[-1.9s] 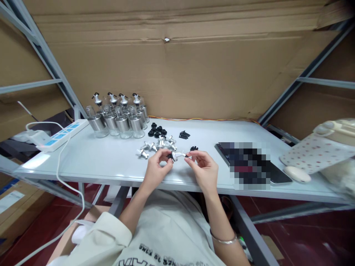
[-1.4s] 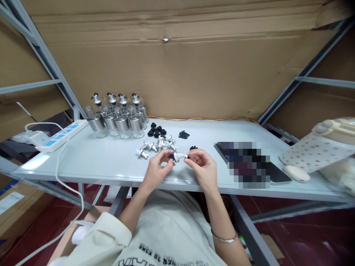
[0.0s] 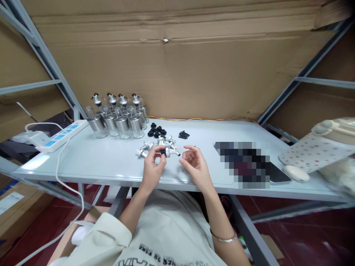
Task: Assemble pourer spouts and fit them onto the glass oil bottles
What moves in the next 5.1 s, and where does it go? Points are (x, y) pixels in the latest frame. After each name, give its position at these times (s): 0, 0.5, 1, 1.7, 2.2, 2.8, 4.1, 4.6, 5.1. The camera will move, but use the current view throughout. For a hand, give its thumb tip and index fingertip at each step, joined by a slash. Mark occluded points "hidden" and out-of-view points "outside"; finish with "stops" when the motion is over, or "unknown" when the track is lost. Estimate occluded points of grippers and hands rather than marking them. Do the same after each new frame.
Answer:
silver pourer spout with black stopper: (169, 152) (180, 158) (178, 160) (176, 165) (176, 166) (176, 162) (180, 157) (184, 153) (188, 152)
glass oil bottle with steel sleeve: (136, 126) (136, 126) (136, 126) (136, 126) (136, 126) (136, 126) (136, 126) (136, 128) (140, 114)
left hand: (164, 155)/(166, 149) (175, 162)/(180, 150) (177, 161)/(180, 157) (174, 169)/(173, 166) (175, 170)/(172, 168) (176, 162)/(176, 162) (179, 166)/(184, 158) (137, 115)/(135, 106) (138, 95)/(136, 89)
right hand: (182, 158)/(185, 149) (175, 163)/(175, 151) (179, 164)/(172, 150) (177, 170)/(168, 157) (177, 171)/(168, 157) (179, 161)/(170, 156) (182, 159)/(182, 158) (185, 157)/(180, 155) (191, 155)/(186, 153)

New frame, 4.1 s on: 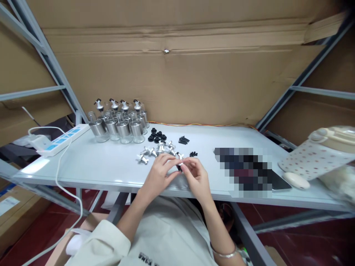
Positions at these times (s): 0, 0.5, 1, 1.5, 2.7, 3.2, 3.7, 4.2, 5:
silver pourer spout with black stopper: (180, 163) (184, 159) (188, 158) (191, 161) (179, 137) (178, 138) (177, 140) (177, 141) (153, 111)
glass oil bottle with steel sleeve: (136, 131) (137, 133) (141, 119) (176, 166) (173, 167) (174, 168) (175, 169) (175, 169) (161, 136)
left hand: (179, 172)/(184, 163) (139, 120)/(137, 111) (140, 102)/(138, 96) (181, 149)/(182, 144) (181, 153)/(174, 135) (182, 155)/(174, 136) (182, 154)/(173, 140) (180, 154)/(172, 143) (161, 123)/(152, 107)
right hand: (182, 165)/(182, 163) (185, 163)/(180, 160) (191, 160)/(186, 158) (196, 162)/(188, 158) (177, 149)/(175, 136) (174, 151)/(173, 137) (176, 151)/(171, 142) (176, 150)/(170, 147) (188, 156)/(189, 142)

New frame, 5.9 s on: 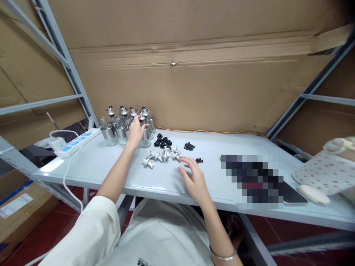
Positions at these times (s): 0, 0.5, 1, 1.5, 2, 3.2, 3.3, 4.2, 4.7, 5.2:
silver pourer spout: (148, 163) (148, 163) (148, 164) (174, 168) (180, 169) (183, 169) stops
small black spout cap: hidden hidden hidden hidden hidden (202, 161) (204, 163) (188, 167) (189, 164) (188, 164)
left hand: (145, 125)/(141, 116) (142, 130)/(139, 124) (146, 165)/(152, 161) (173, 170)/(176, 165) (178, 181)/(183, 169) (183, 181)/(189, 174) stops
right hand: (181, 167)/(178, 162) (175, 176)/(184, 185) (175, 177)/(184, 186) (178, 169)/(179, 170) (184, 165)/(182, 167) (206, 167)/(201, 160) (208, 167)/(204, 161) (189, 169)/(187, 169) (190, 162)/(186, 161) (189, 166)/(187, 162)

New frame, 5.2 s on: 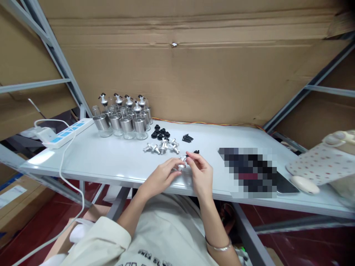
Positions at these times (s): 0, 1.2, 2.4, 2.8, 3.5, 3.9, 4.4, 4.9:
silver pourer spout: (183, 163) (182, 163) (180, 158) (181, 162) (179, 157) (182, 156) stops
small black spout cap: (187, 156) (188, 156) (184, 150) (186, 154) (185, 150) (188, 149) stops
left hand: (179, 172)/(186, 165) (176, 171)/(183, 162) (175, 166)/(179, 157) (176, 169)/(182, 161) (177, 166)/(183, 159) (170, 157)/(175, 149) (158, 133)/(164, 132) (160, 135)/(162, 135)
right hand: (188, 158)/(186, 154) (179, 165)/(190, 160) (182, 162)/(187, 150) (179, 166)/(186, 152) (182, 162)/(182, 160) (184, 161)/(185, 158) stops

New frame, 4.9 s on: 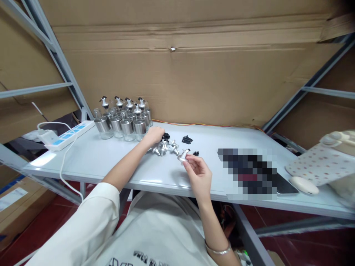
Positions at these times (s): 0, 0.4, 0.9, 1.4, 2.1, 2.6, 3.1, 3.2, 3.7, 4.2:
silver pourer spout: (183, 157) (184, 157) (191, 157) (190, 159) (186, 161) (184, 163) (182, 166) (182, 166) (178, 158) (177, 158)
small black spout cap: (189, 150) (191, 150) (200, 151) (196, 153) hidden hidden hidden hidden hidden hidden
black rubber stopper: hidden (168, 138) (176, 164) (178, 163) (177, 162) (178, 163) (178, 166) (178, 166) (173, 159) (175, 160)
left hand: (160, 137)/(162, 137) (167, 139)/(168, 136) (175, 168)/(176, 157) (177, 168)/(174, 164) (177, 167)/(173, 163) (177, 168)/(177, 163) (179, 169)/(179, 165) (179, 170)/(179, 166) (175, 163)/(175, 157) (173, 161)/(174, 158)
right hand: (184, 162)/(185, 160) (186, 161)/(188, 160) (193, 159)/(205, 147) (190, 160)/(198, 158) (190, 161)/(196, 164) (187, 162)/(188, 159) (185, 164)/(186, 164) (185, 165)/(185, 164) (182, 163)/(183, 159) (182, 163)/(183, 162)

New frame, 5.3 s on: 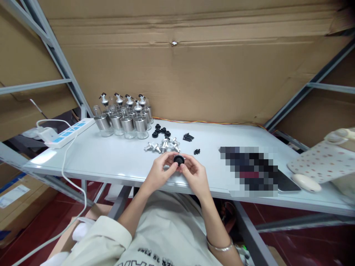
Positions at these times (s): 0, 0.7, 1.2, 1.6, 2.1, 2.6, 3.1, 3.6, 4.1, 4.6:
black rubber stopper: (179, 160) (179, 163) (177, 163) (178, 161) (179, 160) (182, 167) (181, 165) (177, 163) stops
thin black plastic piece: hidden hidden hidden hidden hidden hidden hidden hidden (185, 139) (186, 151)
left hand: (177, 163)/(179, 155) (177, 166)/(179, 160) (176, 167)/(177, 163) (176, 162)/(177, 160) (177, 165)/(178, 157) (184, 171)/(184, 162) (181, 167)/(185, 155) stops
right hand: (180, 164)/(178, 157) (180, 168)/(178, 160) (179, 168)/(177, 161) (179, 164)/(177, 159) (181, 165)/(179, 157) (183, 162)/(185, 162) (181, 162)/(182, 157) (186, 135)/(181, 137) (186, 136)/(182, 140) (190, 147)/(187, 146)

